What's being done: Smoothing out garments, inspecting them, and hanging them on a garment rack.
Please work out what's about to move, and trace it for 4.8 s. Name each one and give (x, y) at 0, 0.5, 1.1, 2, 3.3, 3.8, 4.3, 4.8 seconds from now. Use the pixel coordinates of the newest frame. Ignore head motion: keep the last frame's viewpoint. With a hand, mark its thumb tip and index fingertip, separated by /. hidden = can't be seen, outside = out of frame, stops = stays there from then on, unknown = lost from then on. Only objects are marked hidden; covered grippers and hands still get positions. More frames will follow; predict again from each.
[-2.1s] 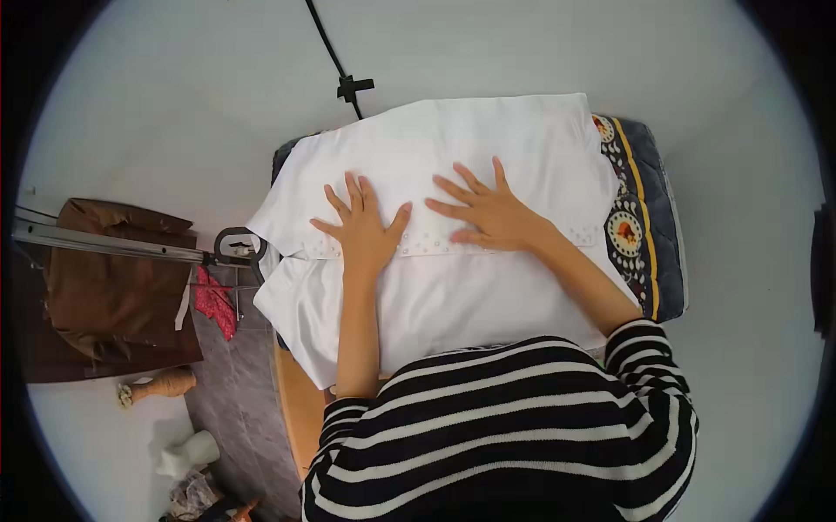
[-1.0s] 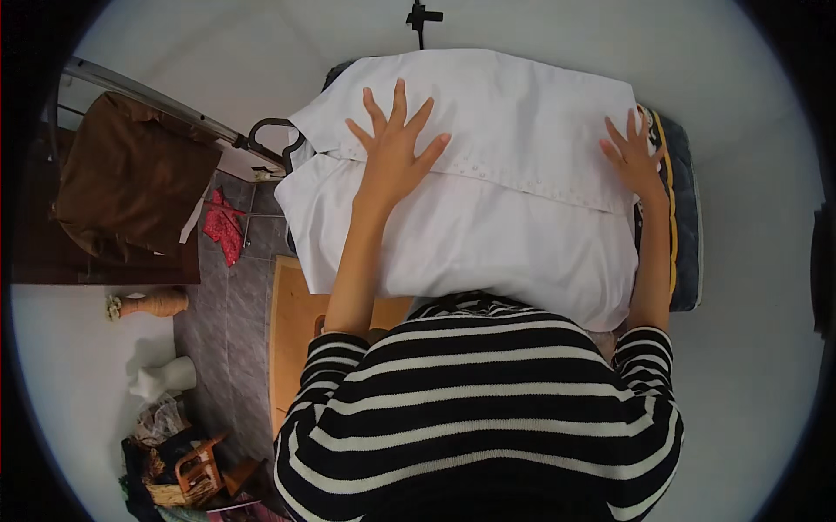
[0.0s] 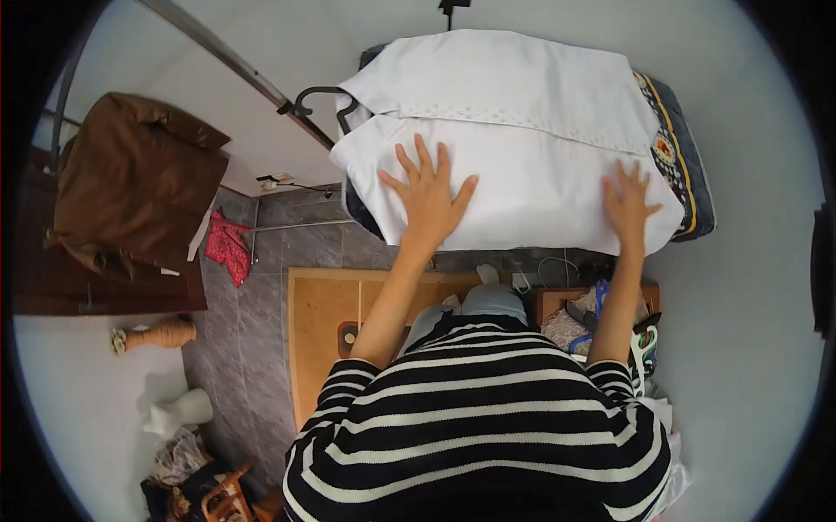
white sleeveless satin top: (503, 137) (503, 137) (496, 153) (454, 178) (278, 483) (313, 426) (279, 415) (252, 373)
black plastic hanger: (337, 107) (337, 107) (345, 119) (270, 175) (223, 460) (219, 426) (222, 390) (181, 334)
left hand: (472, 181)/(437, 146) (401, 188)/(362, 170) (376, 191)/(366, 187) (331, 256)/(325, 266) (252, 446)/(242, 460) (264, 380)/(251, 383) (240, 382)/(236, 378) (200, 335)/(196, 328)
right hand: (604, 181)/(618, 164) (388, 146)/(378, 113) (352, 113)/(339, 102) (275, 176)/(257, 161) (233, 439)/(227, 420) (230, 400)/(229, 392) (248, 364)/(226, 362) (213, 303)/(200, 305)

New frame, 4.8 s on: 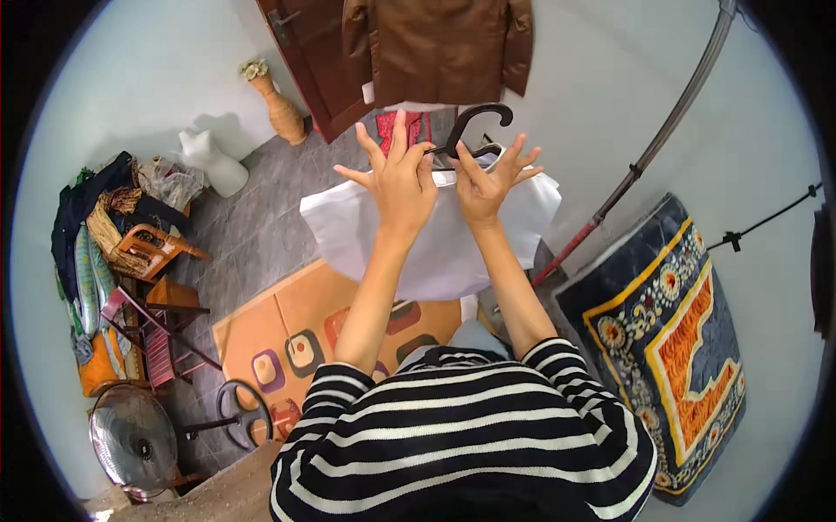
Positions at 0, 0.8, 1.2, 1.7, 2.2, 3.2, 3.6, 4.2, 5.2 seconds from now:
white sleeveless satin top: (438, 235) (507, 48) (505, 61) (518, 63) (517, 54) (544, 68) (559, 71) stops
black plastic hanger: (460, 141) outside outside outside stops
left hand: (427, 158)/(430, 150) outside outside (544, 43)/(544, 10) (502, 69)/(503, 39) (477, 136)/(488, 106) (523, 186)/(538, 160) (568, 388)/(603, 394) outside
right hand: (452, 159)/(453, 147) outside outside (540, 25)/(549, 2) (568, 73)/(590, 65) (544, 159)/(563, 149) (519, 192)/(542, 174) (560, 392)/(600, 399) outside

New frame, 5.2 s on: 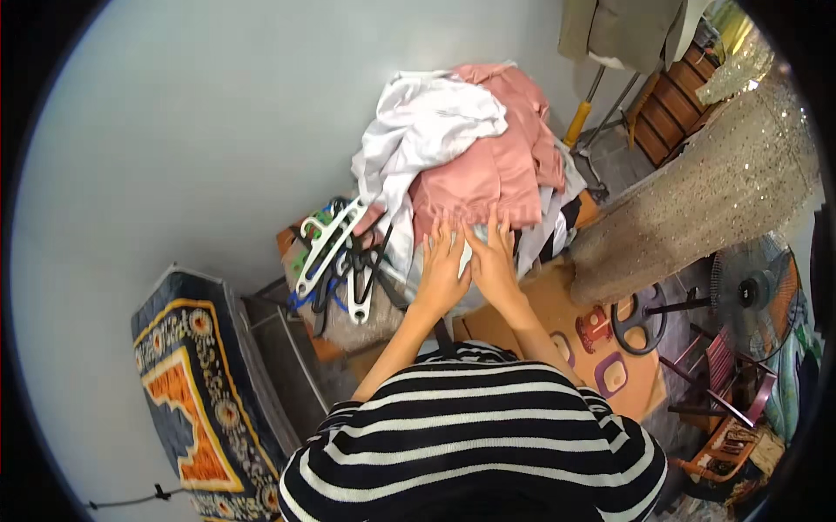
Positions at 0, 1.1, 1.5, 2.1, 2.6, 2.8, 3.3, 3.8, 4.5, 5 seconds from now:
white long-sleeved embroidered shirt: (425, 128) (405, 152) (426, 141) (448, 157) (455, 155) (472, 155) (502, 190) (494, 215) (507, 237) (524, 246)
left hand: (463, 266)/(455, 223) (449, 180)/(440, 161) (444, 165)/(444, 156) (431, 186)/(429, 156) (457, 206)/(466, 181) (485, 199)/(493, 171) (539, 218)/(554, 197) (531, 262)/(551, 242) (540, 297)/(532, 270) (555, 291)/(555, 264)
right hand: (475, 254)/(461, 225) (446, 132)/(433, 135) (487, 93)/(481, 92) (522, 152)/(504, 142) (534, 144)/(516, 146) (564, 155)/(539, 152) (587, 215)/(567, 205) (561, 251)/(541, 234) (570, 256)/(558, 255) (582, 256)/(577, 252)

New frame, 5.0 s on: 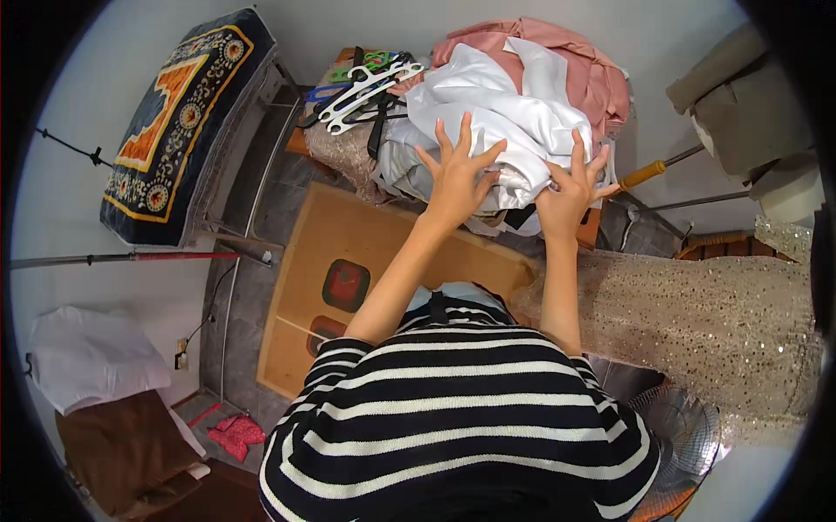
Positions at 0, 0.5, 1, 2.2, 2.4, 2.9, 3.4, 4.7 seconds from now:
white long-sleeved embroidered shirt: (496, 120) (478, 119) (443, 96) (455, 117) (451, 116) (451, 116) (454, 130) (476, 131)
left hand: (493, 179)/(508, 150) (463, 197)/(488, 167) (448, 160)/(455, 135) (441, 153)/(404, 133) (418, 155)/(394, 142) (420, 139)/(392, 142) (449, 152)/(443, 151) (473, 149)/(470, 147)
right hand: (539, 171)/(537, 162) (510, 184)/(492, 165) (481, 142)/(459, 128) (408, 128)/(410, 127) (414, 136)/(417, 136) (417, 132)/(416, 124) (412, 120)/(410, 111) (446, 126)/(453, 114)

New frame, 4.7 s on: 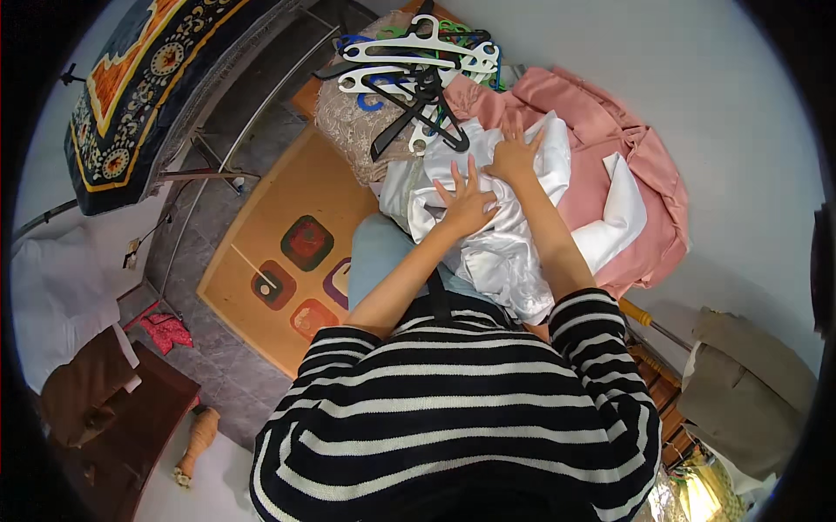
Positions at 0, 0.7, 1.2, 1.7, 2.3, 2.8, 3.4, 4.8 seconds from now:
white long-sleeved embroidered shirt: (509, 215) (527, 235) (527, 232) (517, 261) (430, 370) (332, 406) (276, 387) (139, 325)
left hand: (495, 214)/(493, 207) (478, 249)/(489, 196) (471, 215)/(469, 210) (484, 248)/(471, 240) (392, 320)/(396, 253) (307, 311)/(291, 303) (188, 329)/(184, 319) (152, 239)/(144, 227)
right hand: (484, 166)/(500, 153) (540, 203)/(543, 203) (518, 238)/(551, 200) (513, 299)/(518, 288) (487, 343)/(490, 340) (405, 346)/(364, 359) (372, 261)/(351, 256) (146, 266)/(134, 274)

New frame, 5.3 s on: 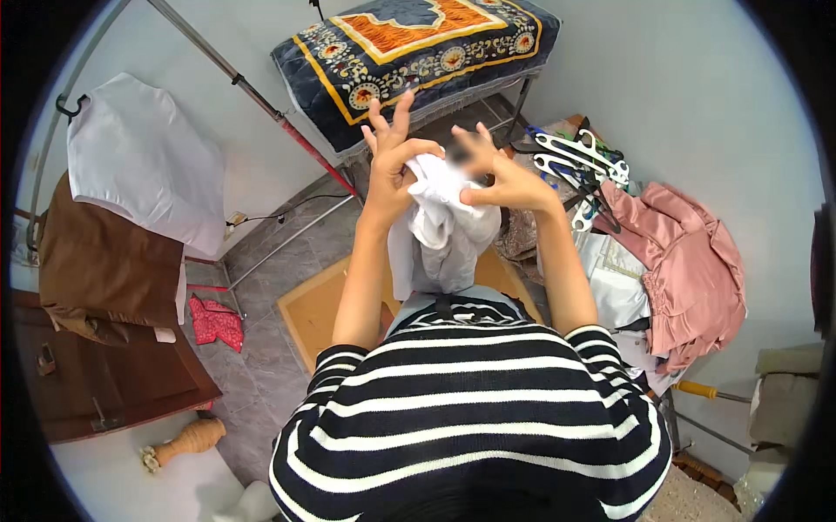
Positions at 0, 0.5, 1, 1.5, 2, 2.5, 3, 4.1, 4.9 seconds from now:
white long-sleeved embroidered shirt: (444, 209) (461, 192) (457, 162) (447, 138) (506, 36) (423, 17) (420, 48) (379, 56) (391, 54)
left hand: (440, 168)/(448, 162) (397, 154)/(425, 138) (357, 126)/(361, 115) (374, 99)/(379, 89) (456, 7)/(451, 7) (330, 65)/(330, 81) (354, 100)/(348, 118) (304, 114)/(292, 138) (322, 79)/(304, 70)
right hand: (459, 202)/(449, 177) (501, 160)/(503, 151) (566, 136)/(555, 120) (552, 109)/(549, 101) outside outside (340, 36)/(325, 33) (290, 37)/(292, 37) (350, 66)/(342, 57)

